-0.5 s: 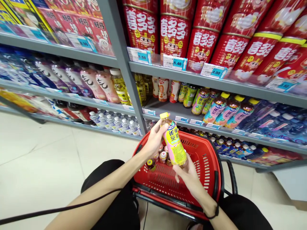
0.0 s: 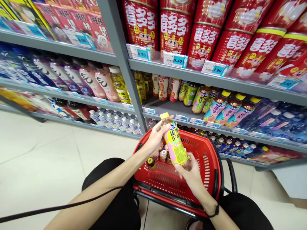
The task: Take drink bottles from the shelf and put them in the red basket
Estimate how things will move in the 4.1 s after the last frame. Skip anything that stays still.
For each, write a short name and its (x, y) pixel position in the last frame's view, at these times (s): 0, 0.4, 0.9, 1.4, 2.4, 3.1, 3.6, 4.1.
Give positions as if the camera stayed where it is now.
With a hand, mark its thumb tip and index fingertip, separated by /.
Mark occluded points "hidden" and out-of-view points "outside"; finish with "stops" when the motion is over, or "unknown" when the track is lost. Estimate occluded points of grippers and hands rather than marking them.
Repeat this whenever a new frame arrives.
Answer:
yellow and pink Nestea bottle: (174, 142) (172, 145) (175, 147) (171, 147) (171, 147) (176, 162) (160, 165) (159, 166)
left hand: (171, 125)/(173, 118) (161, 121)/(171, 121) (165, 123)/(173, 122) (163, 121)/(173, 122) (146, 114)/(171, 120) unknown

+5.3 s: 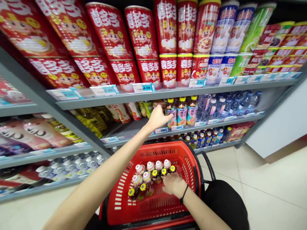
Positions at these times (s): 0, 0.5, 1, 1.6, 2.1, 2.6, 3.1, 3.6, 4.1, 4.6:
yellow and pink Nestea bottle: (159, 107) (158, 108) (158, 111) (124, 133) (136, 178) (144, 177) stops
left hand: (171, 114)/(166, 105) (167, 114)/(164, 108) (162, 109)/(156, 105) (133, 128)/(116, 117) (132, 161)/(140, 154) (138, 164)/(142, 150) (141, 163)/(144, 149) stops
right hand: (164, 187)/(165, 182) (161, 189)/(164, 185) (162, 187)/(164, 183) (166, 165)/(167, 167) (146, 173)/(144, 179) (137, 196)/(140, 185) (137, 195)/(139, 190) stops

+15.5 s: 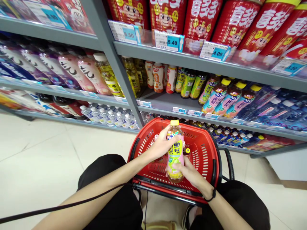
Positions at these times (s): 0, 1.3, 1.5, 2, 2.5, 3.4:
yellow and pink Nestea bottle: (175, 152) (175, 152) (175, 152) (169, 143) (170, 137) (177, 134)
left hand: (182, 136)/(181, 128) (182, 136)/(181, 129) (182, 137)/(181, 129) (171, 120)/(170, 119) (166, 114)/(168, 115) (167, 118)/(170, 112)
right hand: (170, 166)/(170, 160) (169, 165)/(169, 160) (169, 165)/(169, 160) (178, 157)/(164, 161) (178, 156)/(173, 147) (188, 153)/(182, 149)

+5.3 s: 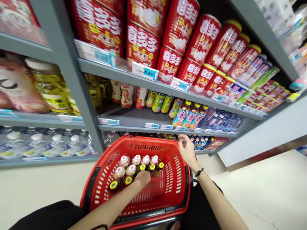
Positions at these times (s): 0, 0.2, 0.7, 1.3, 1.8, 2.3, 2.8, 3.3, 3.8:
blue and pink Nestea bottle: (181, 114) (181, 114) (180, 115) (169, 126) (152, 153) (154, 159) stops
left hand: (158, 180)/(155, 176) (161, 174)/(160, 171) (154, 164)/(153, 164) (154, 142)/(150, 126) (157, 141)/(153, 136) (161, 142)/(158, 137) (156, 143)/(155, 135) (157, 144)/(156, 138) (158, 144)/(155, 140)
right hand: (180, 141)/(178, 136) (186, 123)/(189, 113) (178, 107)/(183, 102) (161, 131)/(165, 118) (160, 168)/(147, 174) (161, 163)/(145, 179) (158, 169)/(148, 169) (158, 167)/(157, 165) (159, 166)/(155, 165)

